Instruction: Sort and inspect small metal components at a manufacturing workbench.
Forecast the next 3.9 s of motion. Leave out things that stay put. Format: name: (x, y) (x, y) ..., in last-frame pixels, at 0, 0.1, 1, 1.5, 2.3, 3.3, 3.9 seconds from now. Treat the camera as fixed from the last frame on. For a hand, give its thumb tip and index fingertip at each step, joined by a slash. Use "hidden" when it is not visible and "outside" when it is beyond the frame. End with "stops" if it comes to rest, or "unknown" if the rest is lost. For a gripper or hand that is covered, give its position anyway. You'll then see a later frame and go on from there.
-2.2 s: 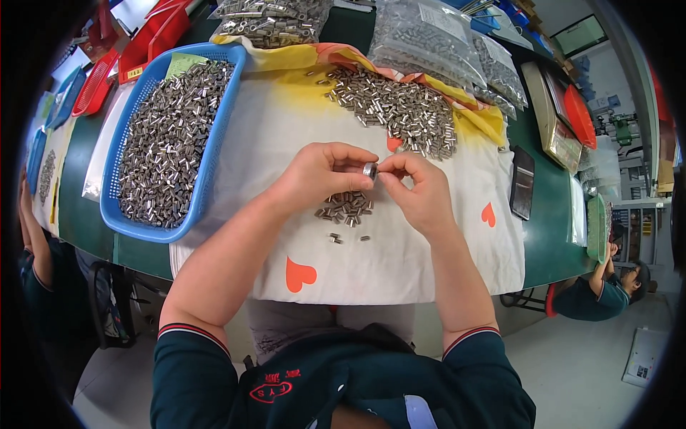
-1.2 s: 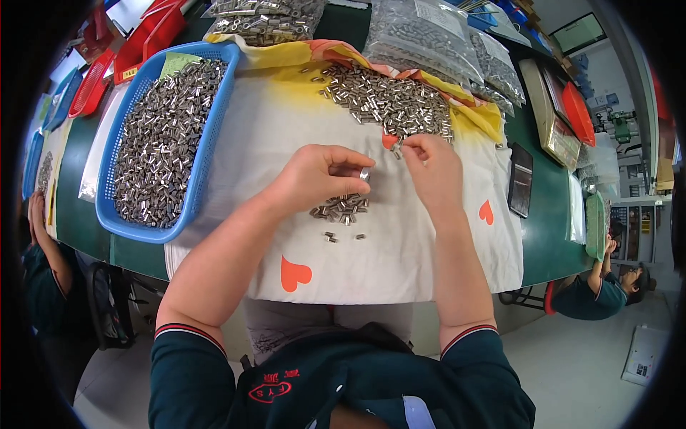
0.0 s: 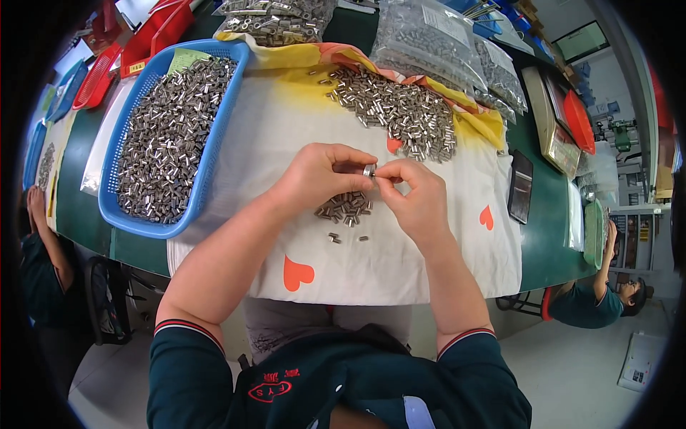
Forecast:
right hand: (385, 180)/(385, 174) (383, 181)/(383, 173) (393, 157)/(396, 152) (394, 164)/(396, 158) (382, 185)/(384, 176) (380, 179)/(380, 171) (379, 179)/(378, 172)

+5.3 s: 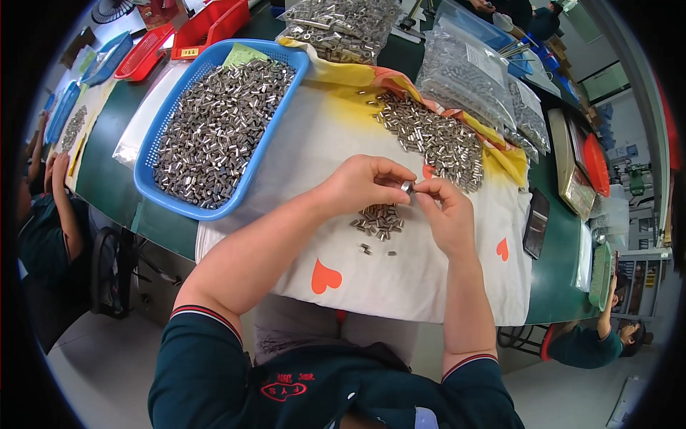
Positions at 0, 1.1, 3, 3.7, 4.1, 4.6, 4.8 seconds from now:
silver metal ring gauge: (407, 188) (404, 191) (392, 333) (349, 354) (351, 357) (353, 362) (356, 358)
left hand: (405, 199)/(409, 181) (402, 200)/(407, 185) (388, 332)/(392, 328) (348, 358)/(353, 352) (351, 359)/(354, 347) (348, 373)/(358, 362) (347, 370)/(357, 361)
right hand: (418, 195)/(418, 190) (416, 202)/(419, 198) (386, 354)/(391, 329) (356, 325)/(326, 326) (358, 319)/(334, 323) (362, 321)/(340, 330) (361, 325)/(341, 334)

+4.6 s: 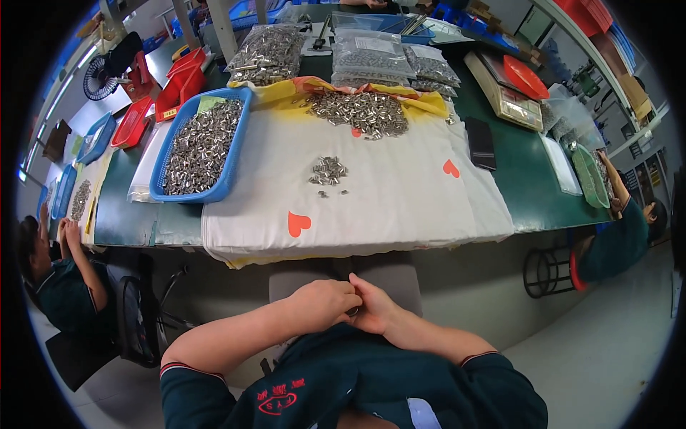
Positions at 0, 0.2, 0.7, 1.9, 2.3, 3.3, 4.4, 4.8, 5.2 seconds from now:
silver metal ring gauge: (353, 311) (352, 304) (350, 283) (339, 277) (348, 279) (317, 251) (349, 172) (335, 148) (338, 151)
small metal sleeve: hidden hidden hidden (346, 278) (354, 280) hidden (444, 119) stops
small metal sleeve: hidden hidden hidden hidden hidden hidden hidden (357, 131) (342, 150)
left hand: (348, 319)/(354, 306) (346, 316)/(352, 303) (341, 291)/(345, 277) (335, 289)/(336, 264) (342, 291)/(346, 268) (317, 265)/(316, 240) (343, 179)/(348, 166) (334, 158)/(336, 146) (332, 158)/(336, 144)
right hand: (351, 274)/(333, 285) (350, 276)/(334, 287) (357, 261)/(336, 272) (347, 276)/(342, 274) (352, 279)/(355, 278) (455, 124)/(456, 123) (366, 138)/(365, 139) (359, 137)/(359, 136) (347, 153)/(345, 150)

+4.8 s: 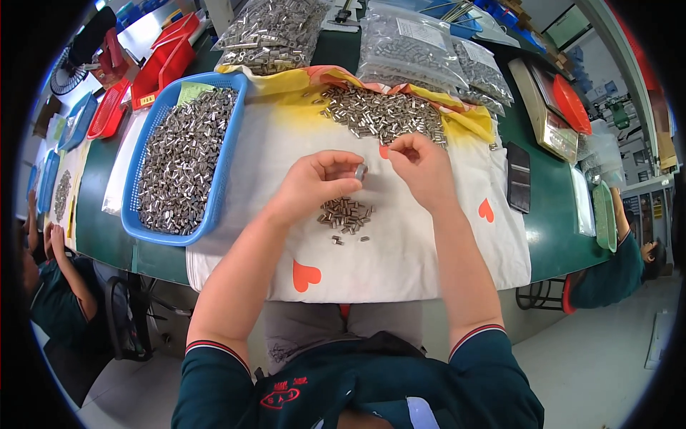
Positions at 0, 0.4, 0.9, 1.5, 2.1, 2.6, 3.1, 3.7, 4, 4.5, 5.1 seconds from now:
silver metal ring gauge: (360, 172) (363, 175) (365, 181) (360, 174) (364, 179) (364, 190) (362, 177) (363, 183) (364, 189) (365, 188) (364, 180)
small metal sleeve: (390, 150) (369, 176) (370, 181) hidden hidden hidden hidden hidden hidden hidden hidden
small metal sleeve: hidden hidden hidden (398, 162) (369, 180) (411, 162) hidden hidden hidden hidden hidden
small metal sleeve: hidden hidden hidden hidden hidden hidden hidden hidden hidden (403, 165) (368, 182)
left hand: (357, 187)/(361, 167) (355, 185)/(362, 164) (360, 192)/(365, 171) (357, 186)/(362, 165) (361, 191)/(363, 172) (359, 202)/(363, 183) (359, 189)/(362, 171) (361, 194)/(364, 175) (361, 201)/(364, 182) (362, 201)/(365, 182) (361, 191)/(364, 173)
right hand: (391, 158)/(392, 157) (374, 182)/(372, 176) (377, 186)/(376, 181) (402, 168)/(402, 162) (377, 184)/(374, 178) (415, 169)/(414, 162) (385, 181)/(382, 175) (375, 188)/(375, 181) (414, 165)/(416, 161) (411, 167)/(411, 162) (376, 186)/(376, 182)

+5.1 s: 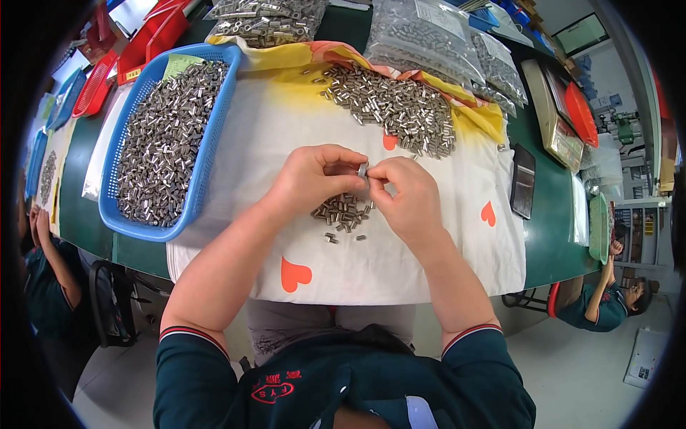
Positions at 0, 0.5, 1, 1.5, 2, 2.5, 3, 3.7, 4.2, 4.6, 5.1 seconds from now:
small metal sleeve: (368, 174) (368, 176) (418, 144) hidden hidden hidden hidden hidden hidden hidden hidden
small metal sleeve: hidden hidden hidden (401, 153) (370, 175) hidden hidden hidden hidden hidden hidden
small metal sleeve: hidden hidden hidden hidden hidden hidden (402, 154) (369, 170) (388, 162) hidden hidden
right hand: (376, 179)/(376, 175) (373, 182)/(377, 177) (413, 155)/(414, 149) (402, 162)/(402, 156) (379, 179)/(377, 173) (405, 159)/(408, 153) (408, 160)/(408, 158) (377, 178)/(376, 172) (391, 167)/(393, 162) (419, 155)/(424, 155) (379, 179)/(377, 172)

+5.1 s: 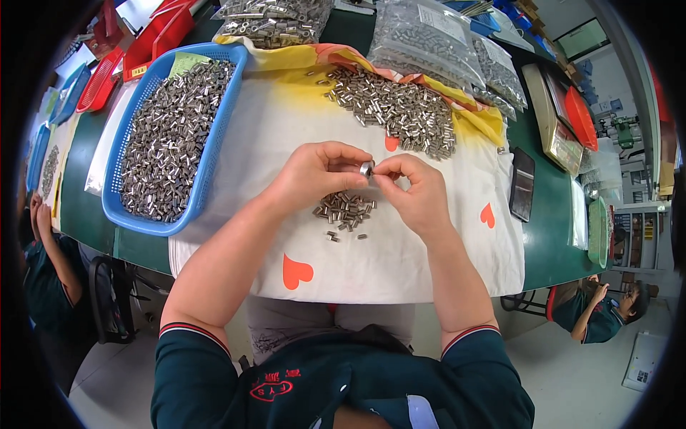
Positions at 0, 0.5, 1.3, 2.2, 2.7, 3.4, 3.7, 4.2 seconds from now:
small metal sleeve: hidden hidden hidden hidden hidden hidden (385, 159) (369, 169)
right hand: (381, 179)/(379, 172) (375, 174)/(377, 170) (405, 147)/(405, 142) (385, 165)/(385, 159) (376, 174)/(376, 168) (400, 150)/(400, 144) (388, 164)/(387, 159) (373, 174)/(375, 166)

